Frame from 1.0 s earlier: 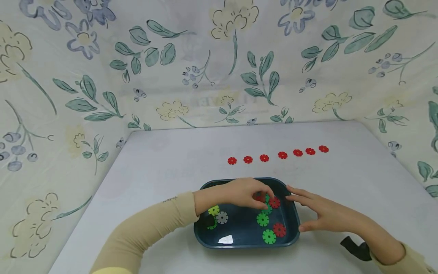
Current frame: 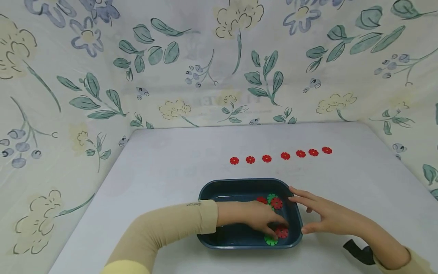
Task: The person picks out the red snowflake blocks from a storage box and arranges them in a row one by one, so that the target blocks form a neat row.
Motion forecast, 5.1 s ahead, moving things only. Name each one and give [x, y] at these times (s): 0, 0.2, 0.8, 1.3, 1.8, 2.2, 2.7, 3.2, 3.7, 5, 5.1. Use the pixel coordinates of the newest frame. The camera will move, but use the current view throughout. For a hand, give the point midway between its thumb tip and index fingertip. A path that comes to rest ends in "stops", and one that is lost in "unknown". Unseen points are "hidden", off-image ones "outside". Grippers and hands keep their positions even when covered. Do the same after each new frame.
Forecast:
red snowflake block: [281, 232] [281, 232] [281, 235] [281, 235] [274, 232] [268, 215] [243, 175] [223, 156] [217, 161] stops
left hand: [279, 232] [277, 232] [277, 234] [278, 236] [274, 233] [265, 216] [240, 175] [219, 157] [213, 161] stops

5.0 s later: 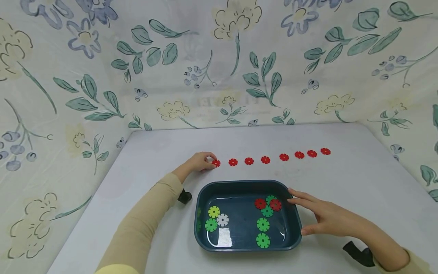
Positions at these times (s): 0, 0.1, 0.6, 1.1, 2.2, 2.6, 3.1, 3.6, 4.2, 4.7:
red snowflake block: [276, 205] [276, 205] [276, 205] [276, 205] [276, 206] [276, 205] [274, 207] [274, 204] [250, 176] [212, 145]
left hand: [212, 164] [211, 163] [222, 149] [262, 187] [273, 205] [272, 207] [270, 208] [270, 205] [246, 177] [209, 148]

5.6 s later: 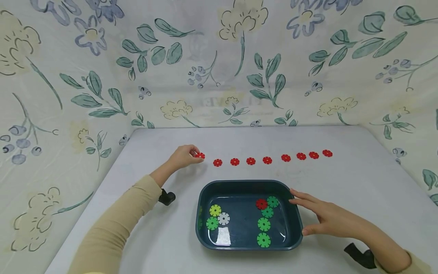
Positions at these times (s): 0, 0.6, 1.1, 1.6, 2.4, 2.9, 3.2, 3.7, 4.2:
left hand: [196, 158] [194, 165] [194, 164] [199, 148] [236, 159] [258, 178] [264, 192] [262, 202] [259, 206]

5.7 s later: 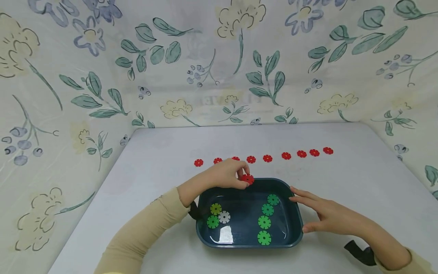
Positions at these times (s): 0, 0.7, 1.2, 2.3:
red snowflake block: [247, 180] [196, 152] [180, 156] hidden
left hand: [242, 182] [191, 155] [176, 159] unknown

